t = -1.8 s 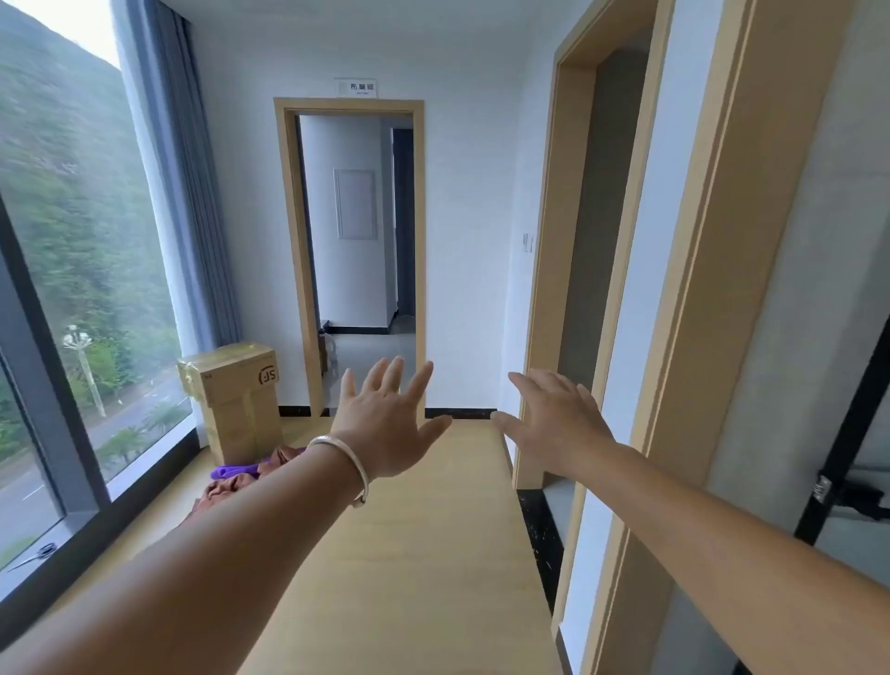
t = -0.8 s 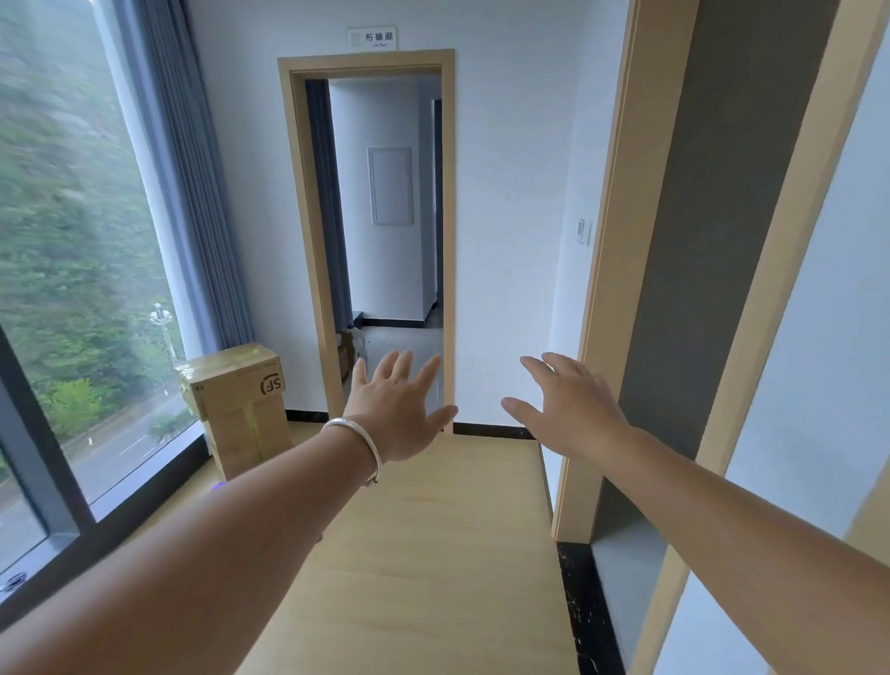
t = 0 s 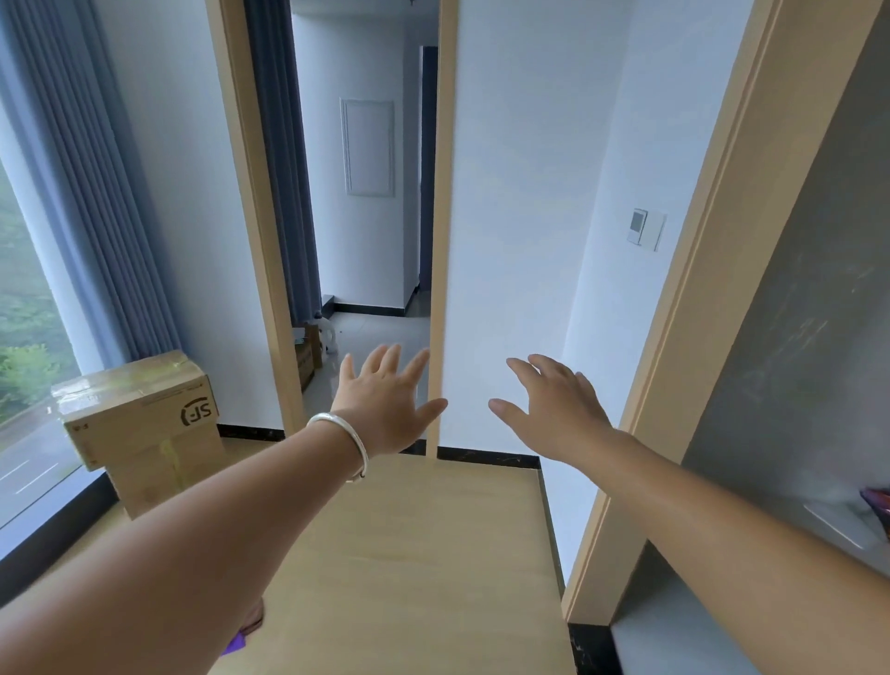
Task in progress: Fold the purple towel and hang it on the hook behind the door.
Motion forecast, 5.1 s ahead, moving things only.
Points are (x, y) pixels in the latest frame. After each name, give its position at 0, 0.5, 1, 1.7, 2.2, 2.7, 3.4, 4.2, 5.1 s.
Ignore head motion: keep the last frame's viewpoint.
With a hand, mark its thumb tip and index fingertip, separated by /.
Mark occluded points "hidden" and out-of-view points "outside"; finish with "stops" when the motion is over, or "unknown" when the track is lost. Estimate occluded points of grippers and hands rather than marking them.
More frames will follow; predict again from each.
purple towel: hidden hidden (187, 641) (187, 641) (187, 641) (187, 641) (167, 636) (119, 669) (247, 605)
left hand: (445, 396)/(427, 342) (428, 315)/(412, 286) (347, 305)/(329, 287) (184, 379)/(153, 377) (208, 474)/(185, 491) (230, 599)/(220, 621) (204, 624)/(206, 631) outside (331, 574)/(326, 576)
right hand: (494, 397)/(512, 357) (462, 307)/(468, 287) (371, 297)/(373, 281) (224, 353)/(215, 342) (223, 432)/(205, 432) (237, 564)/(214, 570) (205, 606)/(202, 608) (83, 660)/(91, 670) (232, 568)/(235, 571)

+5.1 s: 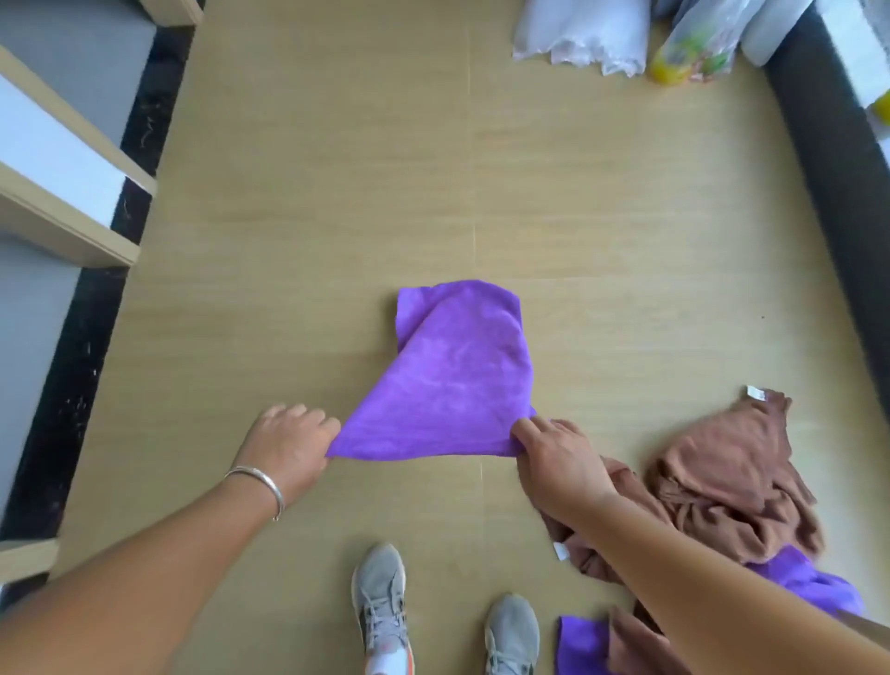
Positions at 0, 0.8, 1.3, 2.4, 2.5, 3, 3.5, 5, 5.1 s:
purple towel: (452, 379) (433, 482) (441, 451) (441, 407) (440, 407) (425, 444) hidden hidden hidden
left hand: (311, 469)/(313, 455) (362, 549)/(366, 543) (377, 375)/(376, 387) (402, 474)/(403, 445) (394, 463)/(399, 445) (357, 416)/(359, 391) unknown
right hand: (536, 458)/(526, 452) (527, 525)/(522, 524) (513, 373)/(510, 373) (479, 475)/(469, 444) (487, 466)/(472, 445) (520, 420)/(511, 411) unknown

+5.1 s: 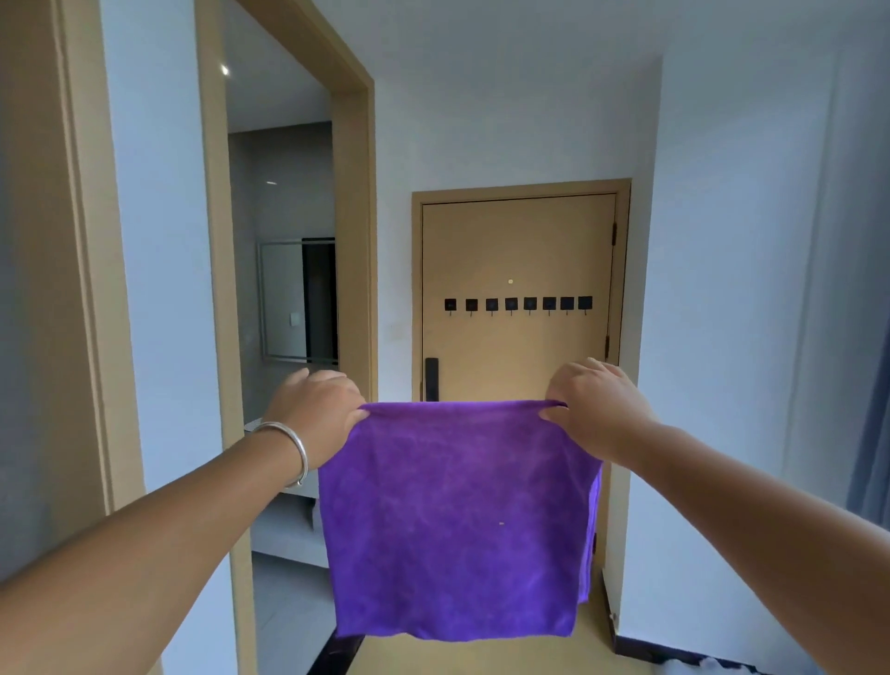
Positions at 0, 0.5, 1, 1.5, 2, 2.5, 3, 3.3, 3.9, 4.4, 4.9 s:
purple towel: (456, 520) (408, 454) (398, 429) (427, 392) (443, 374) (438, 359) (435, 352) (440, 344) (445, 332) (446, 343) (446, 344)
left hand: (364, 402)/(358, 418) (355, 364)/(348, 378) (355, 364)/(350, 375) (393, 343)/(387, 350) (415, 336)/(410, 342) (417, 324)/(413, 327) (409, 323)/(412, 325) (416, 316)/(423, 315) (432, 308)/(443, 302) (437, 328)/(444, 321) (434, 330)/(436, 332)
right hand: (536, 397)/(541, 402) (473, 368)/(480, 373) (451, 364)/(459, 368) (467, 345)/(471, 347) (475, 338)/(478, 342) (467, 324)/(470, 328) (459, 322)/(460, 324) (465, 314)/(462, 316) (463, 309)/(455, 306) (458, 324)/(455, 321) (457, 335)/(456, 335)

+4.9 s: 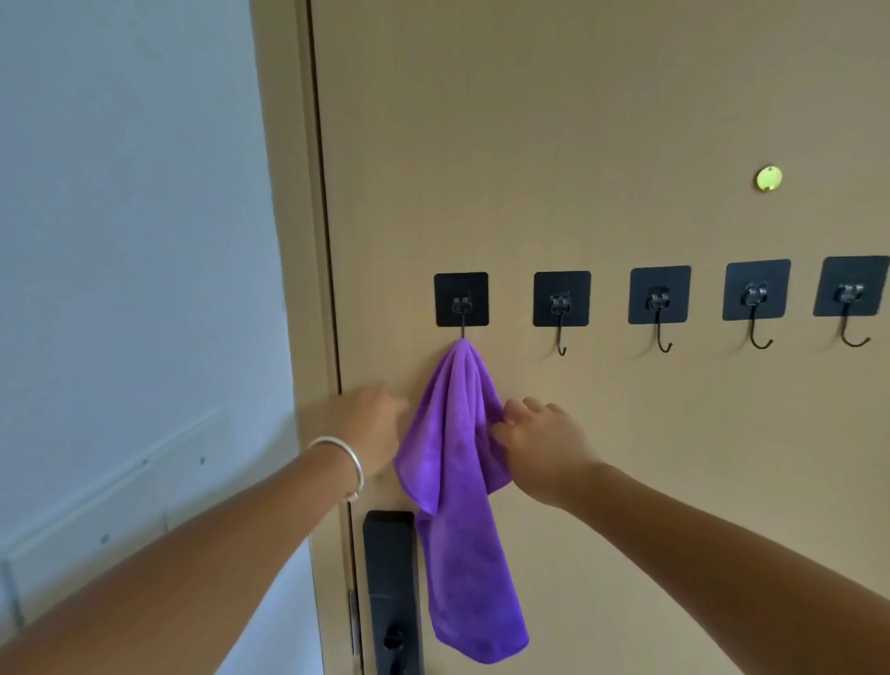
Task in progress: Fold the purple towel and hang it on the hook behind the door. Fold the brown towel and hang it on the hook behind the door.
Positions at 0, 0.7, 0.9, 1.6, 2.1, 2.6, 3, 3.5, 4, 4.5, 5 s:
purple towel: (459, 494) (529, 397) hidden hidden hidden hidden hidden hidden hidden hidden hidden
left hand: (396, 418)/(403, 421) outside outside unknown
right hand: (505, 441)/(493, 432) outside outside unknown

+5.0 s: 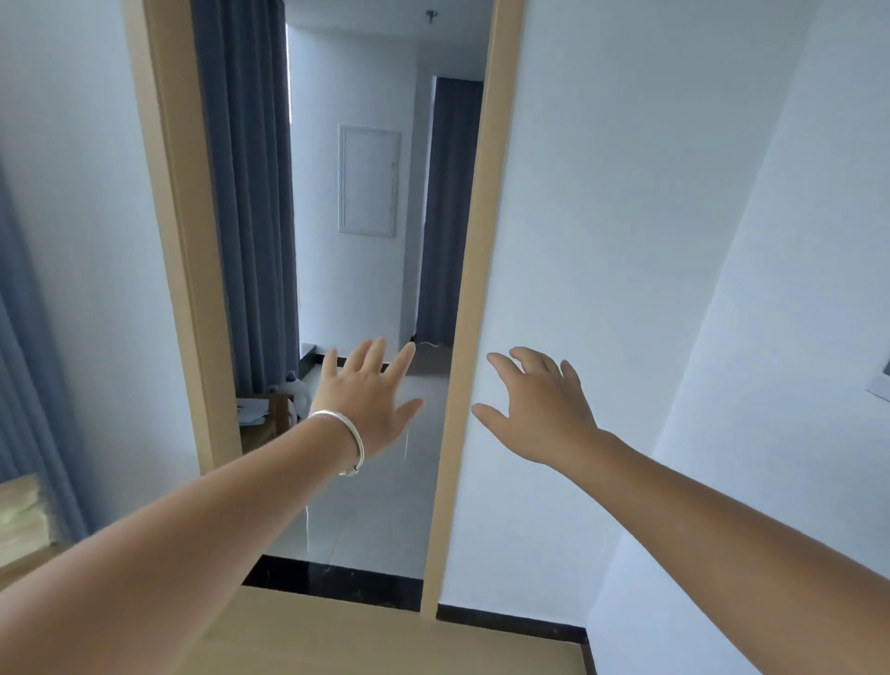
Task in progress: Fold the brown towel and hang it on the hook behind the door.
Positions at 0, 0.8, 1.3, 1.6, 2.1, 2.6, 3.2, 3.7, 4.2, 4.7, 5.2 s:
left hand: (421, 393)/(410, 336) (94, 457)/(46, 426) outside outside outside outside outside outside outside outside outside
right hand: (478, 399)/(492, 351) (183, 403)/(177, 371) (30, 544)/(15, 521) outside outside outside outside outside outside outside outside

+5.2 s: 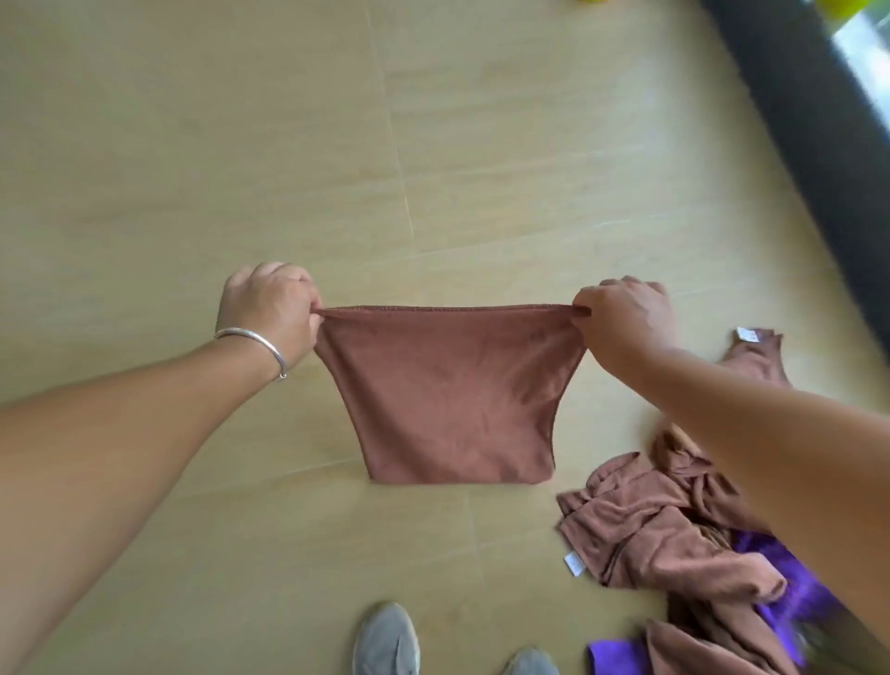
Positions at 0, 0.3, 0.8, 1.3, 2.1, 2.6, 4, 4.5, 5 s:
brown towel: (453, 390) (380, 103) (185, 180) (402, 584) (420, 518) (420, 514) (394, 589) hidden hidden
left hand: (316, 313)/(316, 313) outside outside outside (325, 435)/(324, 429) (381, 521)/(372, 481) (251, 603)/(268, 561) unknown
right hand: (580, 307)/(576, 314) outside (700, 221)/(675, 240) outside (489, 408)/(494, 399) (457, 489)/(453, 454) (532, 566)/(527, 554) unknown

